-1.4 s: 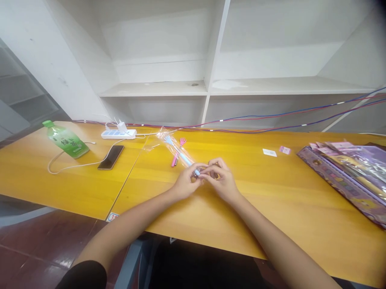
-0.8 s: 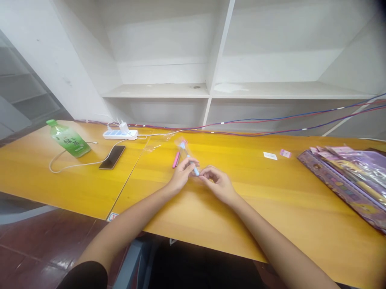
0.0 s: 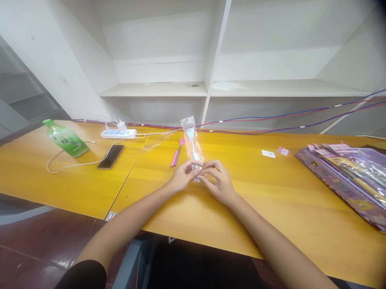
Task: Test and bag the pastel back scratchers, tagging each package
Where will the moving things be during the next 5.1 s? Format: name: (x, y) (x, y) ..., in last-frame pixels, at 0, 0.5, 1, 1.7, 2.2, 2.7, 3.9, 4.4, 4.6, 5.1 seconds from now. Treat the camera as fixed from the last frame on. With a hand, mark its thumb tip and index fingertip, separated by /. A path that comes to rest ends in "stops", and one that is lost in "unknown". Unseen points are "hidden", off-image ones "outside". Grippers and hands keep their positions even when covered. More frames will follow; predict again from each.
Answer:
blue back scratcher: (194, 151) (194, 150) (192, 150) (192, 150) (210, 186) (207, 199) (209, 197) (202, 203) (203, 205) (204, 210)
clear plastic bag: (192, 144) (192, 144) (189, 143) (189, 143) (210, 183) (207, 197) (207, 193) (201, 198) (202, 201) (204, 205)
left hand: (199, 168)/(202, 166) (203, 176)/(205, 165) (204, 175)/(204, 163) (202, 175)/(203, 162) (202, 173)/(205, 170) (192, 162)/(193, 157) (184, 154)/(186, 157) (192, 163)/(193, 156) (193, 163)/(193, 157) (196, 167)/(197, 160)
right hand: (200, 176)/(200, 176) (202, 174)/(202, 175) (200, 174)/(205, 164) (207, 165)/(206, 160) (204, 166)/(204, 164) (195, 180)/(193, 174) (194, 180)/(192, 176) (256, 152)/(260, 146) (262, 153)/(267, 150) (257, 157)/(264, 158)

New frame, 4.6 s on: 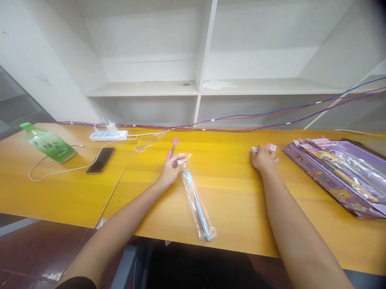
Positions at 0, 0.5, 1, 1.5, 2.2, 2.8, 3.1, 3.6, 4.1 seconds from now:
blue back scratcher: (197, 205) (199, 210) (200, 211) (201, 217) (201, 213) (201, 214) (201, 214) (197, 208) (199, 208)
clear plastic bag: (197, 201) (198, 205) (199, 206) (201, 213) (201, 211) (201, 212) (201, 211) (197, 206) (199, 206)
pink and white paper tag: (255, 149) (261, 155) (210, 157) (194, 159) (196, 161) (194, 169) (193, 171) (188, 166) (190, 165)
left hand: (186, 163)/(186, 157) (189, 167)/(190, 160) (188, 168)/(191, 160) (189, 167)/(194, 164) (184, 162)/(192, 162) (185, 164)/(192, 162) (186, 165)/(192, 160) (190, 166)/(184, 150) (190, 167)/(188, 166)
right hand: (252, 150)/(257, 147) (248, 154)/(254, 155) (210, 150)/(214, 155) (198, 161)/(197, 156) (200, 161)/(197, 156) (199, 166)/(192, 165) (200, 167)/(194, 167) (194, 165)/(193, 160) (195, 166)/(197, 167)

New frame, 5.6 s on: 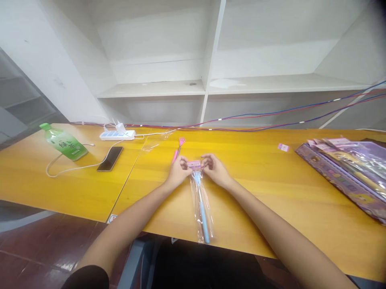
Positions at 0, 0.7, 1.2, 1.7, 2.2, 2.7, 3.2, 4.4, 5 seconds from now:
blue back scratcher: (201, 206) (224, 192) outside hidden hidden hidden hidden hidden hidden
clear plastic bag: (201, 204) (220, 188) outside hidden hidden hidden hidden hidden hidden
pink and white paper tag: (195, 165) (203, 169) (363, 129) hidden hidden hidden hidden hidden hidden
pink paper tag: (283, 148) (283, 148) (283, 148) (283, 148) (283, 144) (281, 143) (276, 143) (277, 147) (277, 147)
pink scratcher claw with telescopic metal rod: (180, 146) (180, 146) (180, 146) (180, 146) (180, 146) (180, 146) (180, 146) (219, 165) (215, 166)
pink scratcher handle: (175, 157) (175, 157) (175, 157) (175, 157) (175, 157) (175, 157) hidden (193, 164) (190, 156)
left hand: (194, 171)/(186, 163) (200, 171)/(194, 166) (197, 174)/(196, 167) (199, 178)/(199, 175) (198, 177)/(199, 177) (187, 166)/(191, 166) (181, 160)/(178, 153) (193, 165)/(192, 165) (190, 157)/(191, 159)
right hand: (202, 167)/(202, 158) (244, 217)/(230, 199) outside (359, 149)/(348, 150) (265, 151)/(273, 149) (267, 147)/(275, 145) (262, 151)/(263, 144) (228, 164)/(232, 170) (224, 164)/(228, 171)

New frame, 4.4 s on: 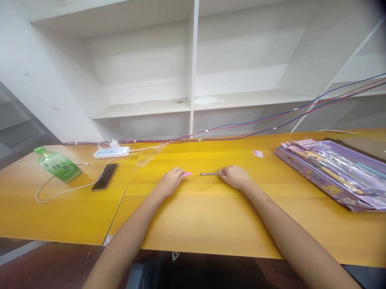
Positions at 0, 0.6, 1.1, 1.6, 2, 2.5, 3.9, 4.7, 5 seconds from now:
pink scratcher claw with telescopic metal rod: (211, 173) (208, 175) (208, 172) (209, 172) (210, 174) (208, 175) (204, 181) (202, 186) (199, 189)
pink scratcher handle: (186, 174) (183, 167) (184, 171) (185, 171) (186, 175) (189, 176) (192, 182) (194, 186) (169, 192)
left hand: (187, 175)/(186, 176) (183, 168)/(185, 170) (186, 171)/(183, 170) (186, 172)/(184, 171) (188, 175)/(186, 175) (189, 179)/(189, 181) (192, 184)/(194, 183) (197, 188)/(197, 187) (197, 191)/(196, 191)
right hand: (220, 172)/(224, 178) (216, 172)/(221, 179) (218, 172)/(222, 178) (220, 172)/(223, 177) (221, 171)/(225, 177) (220, 173)/(224, 179) (212, 178)/(217, 185) (205, 184)/(208, 188) (199, 188)/(202, 190)

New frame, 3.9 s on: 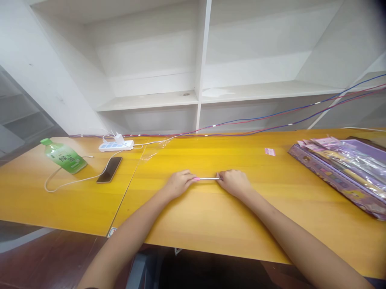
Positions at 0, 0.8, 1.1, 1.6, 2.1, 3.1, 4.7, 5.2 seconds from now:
pink scratcher claw with telescopic metal rod: (209, 178) (207, 183) (204, 186) (201, 186) (201, 163) (224, 181) (226, 190) (231, 175)
pink scratcher handle: (197, 179) (199, 183) (172, 188) (171, 187) hidden hidden hidden hidden
left hand: (197, 180)/(199, 179) (201, 184)/(202, 184) (201, 188)/(200, 188) (202, 189)/(193, 192) (156, 163)/(153, 167) (150, 178)/(151, 180) (153, 186)/(147, 188) (165, 173)/(157, 175)
right hand: (218, 175)/(223, 182) (210, 181)/(213, 186) (204, 185)/(207, 187) (204, 186)/(206, 189) (251, 167)/(254, 171) (298, 182)/(307, 193) (308, 194)/(312, 201) (304, 177)/(312, 191)

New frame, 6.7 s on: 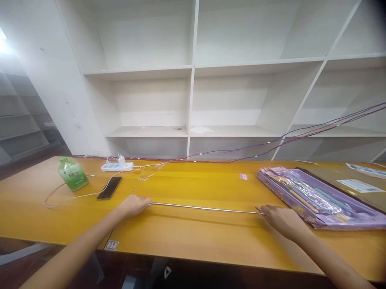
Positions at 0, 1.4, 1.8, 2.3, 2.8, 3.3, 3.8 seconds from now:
pink scratcher claw with telescopic metal rod: (207, 209) (193, 191) (221, 181) (219, 185) (215, 187) (212, 192) (201, 192)
pink scratcher handle: hidden (178, 197) (201, 183) (218, 209) (218, 212) (224, 220) (215, 222)
clear plastic bag: (151, 172) (151, 172) (155, 174) (176, 171) (175, 171) (180, 199) (169, 203)
left hand: (149, 205)/(145, 207) (172, 190)/(174, 189) (145, 180)/(146, 183) (170, 191)/(174, 182) (182, 178)/(182, 171) (189, 206)/(191, 204) (190, 206)/(190, 191)
right hand: (259, 211)/(266, 218) (193, 186)/(193, 194) (222, 175)/(219, 179) (219, 174)/(219, 186) (211, 177)/(214, 186) (202, 192)/(207, 193) (192, 193)/(197, 195)

